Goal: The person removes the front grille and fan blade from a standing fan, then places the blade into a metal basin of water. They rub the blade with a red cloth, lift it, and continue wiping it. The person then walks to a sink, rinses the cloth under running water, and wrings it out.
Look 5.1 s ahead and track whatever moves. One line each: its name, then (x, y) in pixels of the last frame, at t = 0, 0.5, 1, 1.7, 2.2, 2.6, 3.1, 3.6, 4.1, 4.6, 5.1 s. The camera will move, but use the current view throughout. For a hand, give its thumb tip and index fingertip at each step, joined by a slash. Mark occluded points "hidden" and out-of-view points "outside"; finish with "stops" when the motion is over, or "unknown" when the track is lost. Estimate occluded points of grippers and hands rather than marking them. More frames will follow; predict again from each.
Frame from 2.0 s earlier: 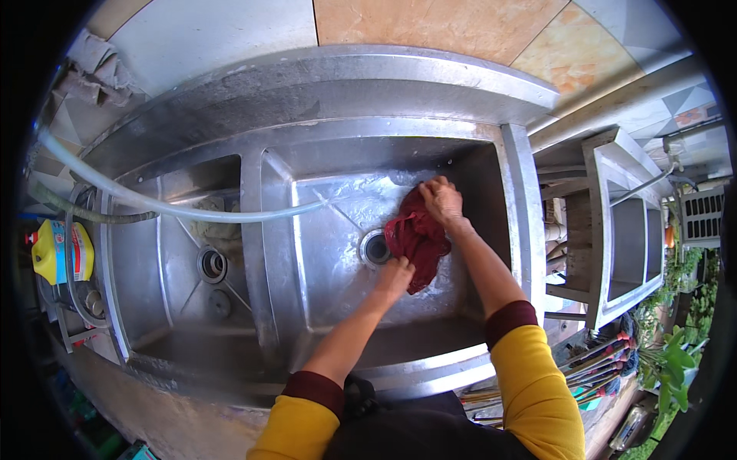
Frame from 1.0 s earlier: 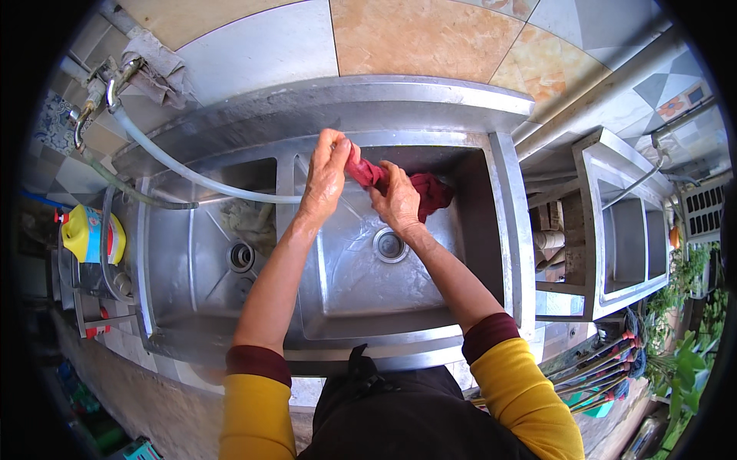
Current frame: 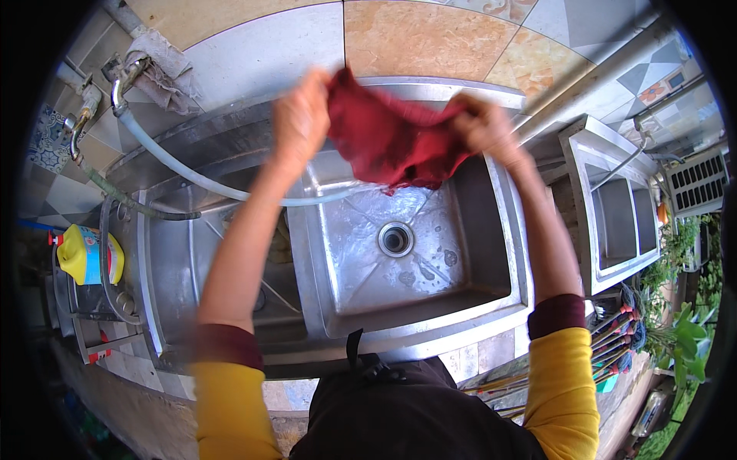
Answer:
red cloth: (394, 138) (391, 192) (389, 195) (424, 91) (391, 190) (457, 99) (392, 230) (428, 84) (384, 209) (408, 198) (388, 219)
left hand: (322, 90)/(325, 84) (357, 217)/(355, 218) (338, 198)/(336, 193) (243, 13)/(245, 3) (319, 165)/(319, 163) outside (363, 201)/(366, 201) (448, 184)/(438, 126) (366, 207)/(365, 194) (392, 180)/(405, 169) (374, 245)/(375, 246)
right hand: (459, 121)/(452, 113) (365, 209)/(364, 208) (374, 214)/(374, 210) (534, 26)/(531, 13) (454, 167)/(445, 170) (632, 56)/(611, 36) (399, 224)/(398, 200) unknown

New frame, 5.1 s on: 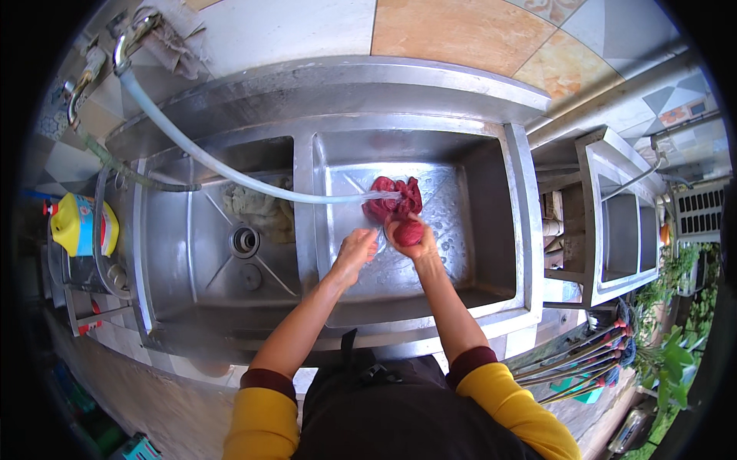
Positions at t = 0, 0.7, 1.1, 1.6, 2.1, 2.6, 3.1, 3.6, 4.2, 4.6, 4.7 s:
red cloth: (397, 207) (435, 215) (430, 226) (436, 268) (459, 267) (463, 269) (465, 264) (446, 251) (414, 276) (441, 268) (453, 266)
chrome faucet handle: (119, 25) (119, 25) (119, 25) (119, 25) (134, 20) (111, 32) stops
left hand: (381, 233)/(382, 234) (449, 194)/(445, 192) (437, 218)/(435, 219) (461, 242)/(446, 236) (132, 11)/(119, 12) unknown
right hand: (410, 210)/(394, 207) (448, 239)/(427, 239) (431, 256)/(441, 259) (464, 245)/(443, 233) (474, 250)/(451, 232) (479, 251)/(448, 229) (488, 253)/(461, 223) (450, 257)/(434, 262) (411, 251)/(417, 231) (477, 260)/(469, 243) (478, 263)/(465, 234)

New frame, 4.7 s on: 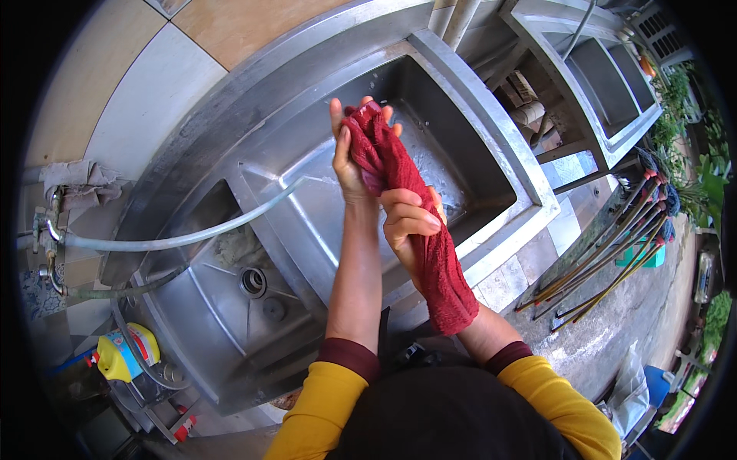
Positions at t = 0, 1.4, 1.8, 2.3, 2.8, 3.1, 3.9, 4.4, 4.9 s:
red cloth: (412, 207) (357, 237) (358, 268) (355, 243) (378, 211) (411, 189) (348, 262) (325, 252) (392, 262)
left hand: (338, 131)/(350, 103) (263, 158)/(305, 137) (293, 123)/(304, 157) (355, 165)/(349, 168) (411, 274)/(448, 278) (394, 201)/(392, 180) (384, 173)/(365, 187) (372, 215)/(366, 216) (401, 205)/(404, 193)
right hand: (436, 190)/(401, 170) (378, 175)/(345, 190) (321, 211)/(313, 222) (332, 206)/(337, 214) (367, 171)/(366, 183) (421, 160)/(418, 162) (324, 312)/(323, 299) (313, 270)/(307, 265) (434, 271)/(457, 252)

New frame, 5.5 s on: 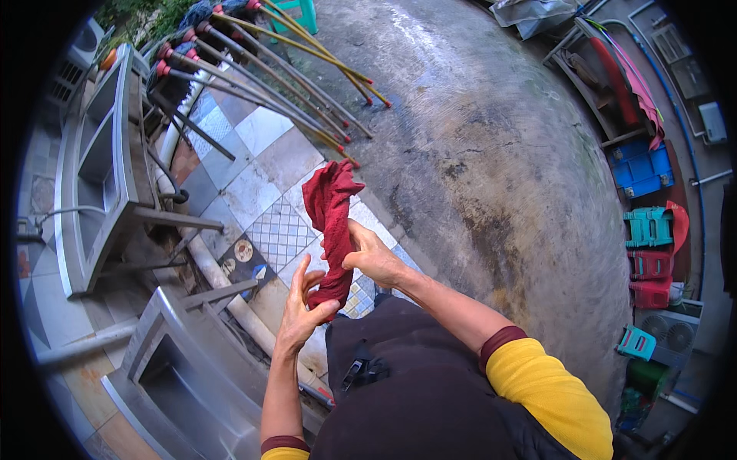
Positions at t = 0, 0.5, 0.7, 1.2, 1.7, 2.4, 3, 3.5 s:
red cloth: (334, 228) (412, 109) (443, 74) (485, 28) outside outside outside outside
left hand: (336, 301)/(310, 259) (417, 115)/(416, 118) (428, 74)/(424, 72) (391, 20)/(393, 21) outside outside outside outside
right hand: (347, 266)/(325, 234) (437, 130)/(434, 117) (498, 91)/(501, 84) (551, 43)/(556, 38) outside outside outside outside

